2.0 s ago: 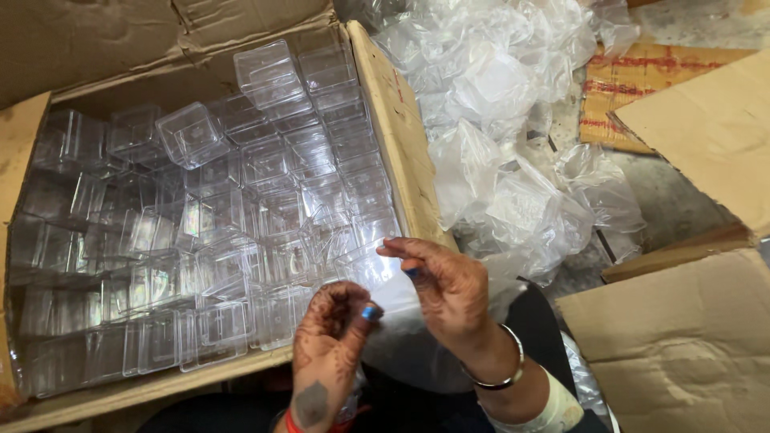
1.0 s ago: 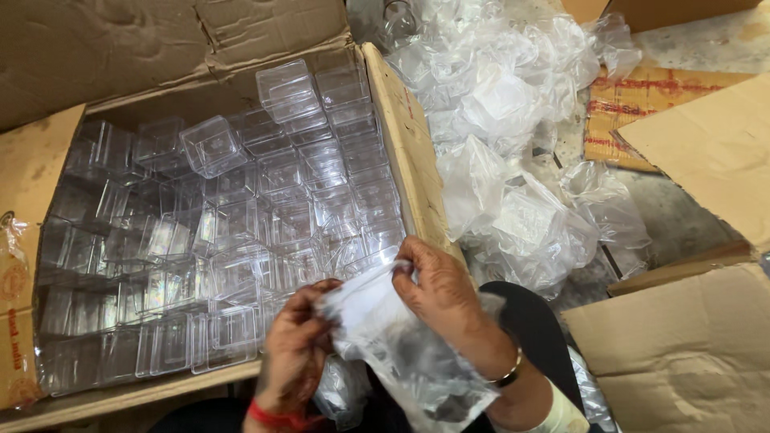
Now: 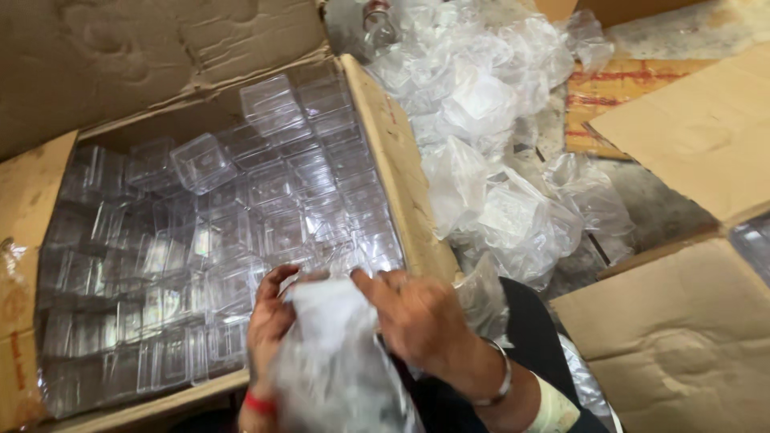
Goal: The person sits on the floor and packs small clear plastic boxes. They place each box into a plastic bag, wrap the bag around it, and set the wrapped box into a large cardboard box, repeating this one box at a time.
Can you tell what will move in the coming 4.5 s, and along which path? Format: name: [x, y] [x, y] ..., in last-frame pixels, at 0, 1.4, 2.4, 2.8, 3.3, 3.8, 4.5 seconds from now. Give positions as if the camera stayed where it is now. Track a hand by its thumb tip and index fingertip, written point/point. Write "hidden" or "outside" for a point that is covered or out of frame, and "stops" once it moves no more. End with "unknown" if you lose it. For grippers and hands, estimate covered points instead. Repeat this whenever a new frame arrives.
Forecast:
clear plastic bag: [334, 358] [332, 351] [501, 205] hidden hidden hidden hidden
clear plastic bag: hidden hidden hidden [392, 331] [410, 348] [347, 377] [385, 258]
left hand: [302, 311]/[306, 274] [224, 329]/[224, 313] [339, 278]/[311, 246] [368, 332]/[346, 275] [340, 308]/[350, 311] [254, 338]/[281, 336] [375, 261]/[383, 252]
right hand: [382, 301]/[360, 274] [367, 352]/[347, 279] [459, 203]/[497, 165] [380, 307]/[361, 278] [389, 281]/[388, 282] [369, 341]/[382, 329] [406, 251]/[400, 242]

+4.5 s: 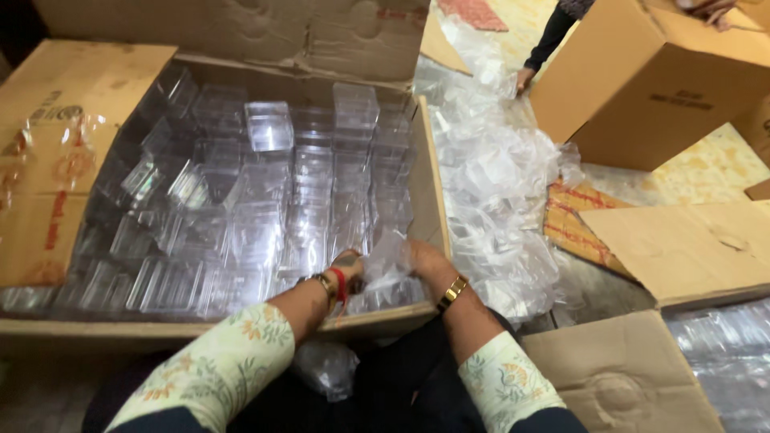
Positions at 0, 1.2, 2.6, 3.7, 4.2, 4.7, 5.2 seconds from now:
clear plastic bag: [387, 267] [429, 342] hidden hidden hidden hidden hidden
small clear plastic box: hidden hidden hidden [168, 220] [296, 202] [305, 198] [305, 206]
left hand: [379, 266]/[388, 261] [420, 324]/[423, 323] [258, 249]/[227, 223] [161, 222]/[168, 193] [312, 218]/[267, 180] [330, 212]/[320, 188] [312, 232]/[279, 191]
right hand: [408, 266]/[403, 258] [458, 388]/[443, 328] [361, 247]/[352, 241] [302, 257]/[286, 233] unknown

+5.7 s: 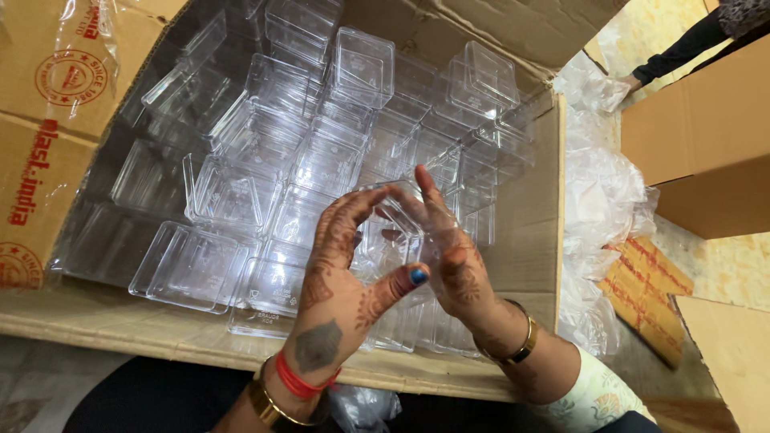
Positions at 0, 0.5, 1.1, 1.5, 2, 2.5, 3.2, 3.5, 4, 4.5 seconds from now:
small clear plastic box: [399, 231] [378, 222] [371, 235] [394, 232] [403, 241] [408, 237] [405, 240] [403, 236] [376, 206] [369, 235]
left hand: [426, 276]/[383, 189] [347, 225]/[354, 183] [396, 263]/[354, 180] [412, 298]/[376, 181] [404, 286]/[381, 189] [409, 283]/[373, 187] [406, 278]/[371, 187] [417, 283]/[386, 197] [378, 232]/[322, 159] [231, 202]/[167, 165]
right hand: [468, 262]/[418, 177] [381, 300]/[423, 204] [394, 299]/[421, 195] [405, 287]/[427, 194] [455, 271]/[418, 185] [457, 261]/[422, 189] [448, 266]/[416, 194] [450, 264]/[416, 192] [391, 239]/[428, 167] [389, 238]/[394, 211]

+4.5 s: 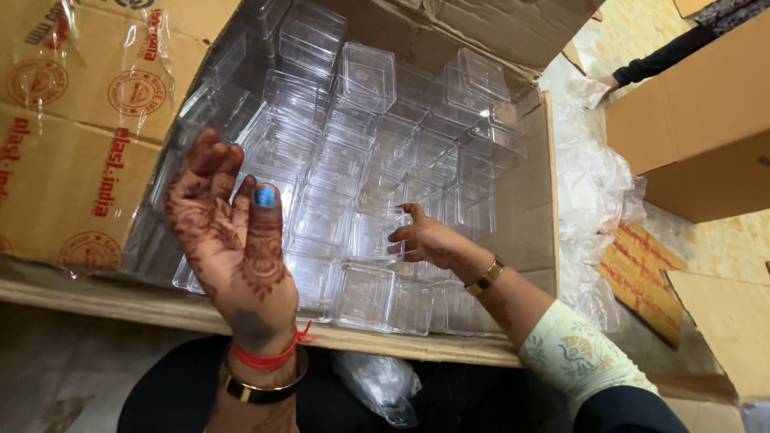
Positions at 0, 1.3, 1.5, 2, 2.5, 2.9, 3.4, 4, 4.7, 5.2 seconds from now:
small clear plastic box: [377, 235] [368, 251] [368, 251] hidden hidden hidden hidden hidden hidden hidden
small clear plastic box: hidden hidden hidden [447, 206] [456, 225] [361, 216] [367, 204] [401, 231] [403, 232] [404, 237]
left hand: [271, 192]/[213, 164] [216, 196]/[173, 181] [246, 193]/[207, 175] [463, 273]/[418, 177] [446, 290]/[414, 184] [374, 243]/[333, 172] [382, 242]/[341, 162] [410, 286]/[386, 192] [418, 285]/[404, 197] [423, 297]/[416, 206]
right hand: [396, 235]/[398, 211] [341, 281]/[335, 267] [344, 274]/[340, 267] [436, 218]/[424, 209] [457, 212]/[436, 193] [465, 193]/[458, 171] [405, 239]/[388, 172] [430, 282]/[416, 206] [443, 281]/[423, 213] [452, 284]/[431, 225]

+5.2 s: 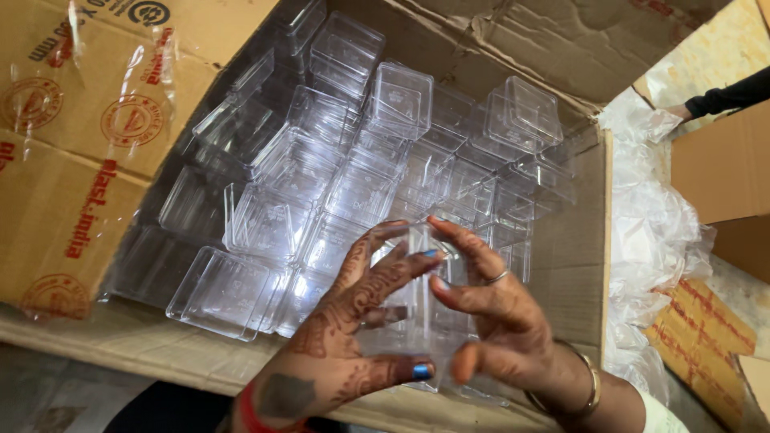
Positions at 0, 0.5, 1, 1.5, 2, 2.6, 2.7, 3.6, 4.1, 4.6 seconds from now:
small clear plastic box: [415, 301] [433, 245] [409, 273] [405, 275] hidden hidden hidden hidden hidden hidden
small clear plastic box: hidden hidden hidden hidden hidden [330, 191] [356, 221] [393, 291] [390, 295] [427, 235]
left hand: [428, 382]/[434, 266] [371, 295]/[373, 203] [256, 243]/[210, 215] [78, 259]/[6, 256] [109, 240]/[77, 230] [313, 244]/[234, 168] [365, 291]/[309, 183] [394, 410]/[387, 232] [397, 410]/[407, 253] [304, 284]/[291, 187]
right hand: [465, 367]/[448, 295] [483, 246]/[462, 205] [425, 265]/[411, 242] [423, 250]/[414, 218] [328, 254]/[321, 207] [382, 257]/[376, 223] [395, 302]/[388, 255] [420, 380]/[408, 287] [414, 386]/[404, 295] [463, 241]/[444, 210]

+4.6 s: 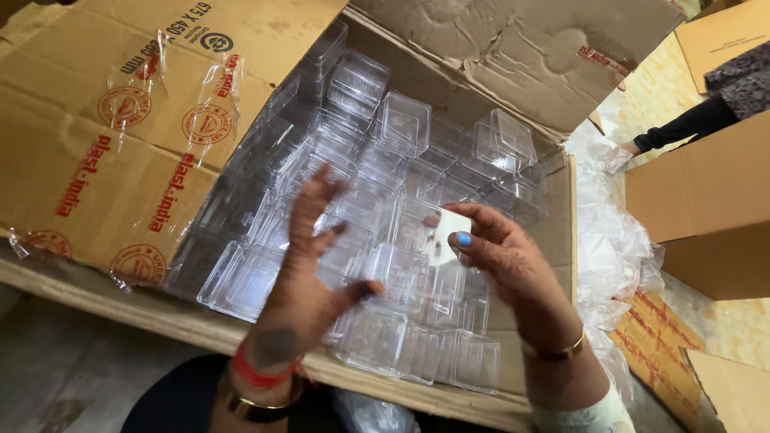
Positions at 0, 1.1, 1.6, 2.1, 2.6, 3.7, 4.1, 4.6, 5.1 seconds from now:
small clear plastic box: [427, 238] [414, 262] [414, 262] [409, 243] [380, 240] [284, 296] [287, 282] [309, 278] [309, 272]
left hand: [339, 263]/[324, 186] [180, 213]/[184, 196] [422, 273]/[422, 235] [389, 253]/[355, 209] [367, 264]/[335, 249] [276, 323]/[269, 261] [288, 303]/[271, 233] [304, 298]/[285, 234] [307, 285]/[280, 222]
right hand: [460, 241]/[442, 216] [472, 365]/[465, 325] [495, 310]/[508, 286] [446, 224]/[426, 221] [447, 231]/[402, 227] [334, 304]/[329, 284] [364, 316]/[385, 303] [374, 326]/[380, 309] [388, 331]/[385, 329]

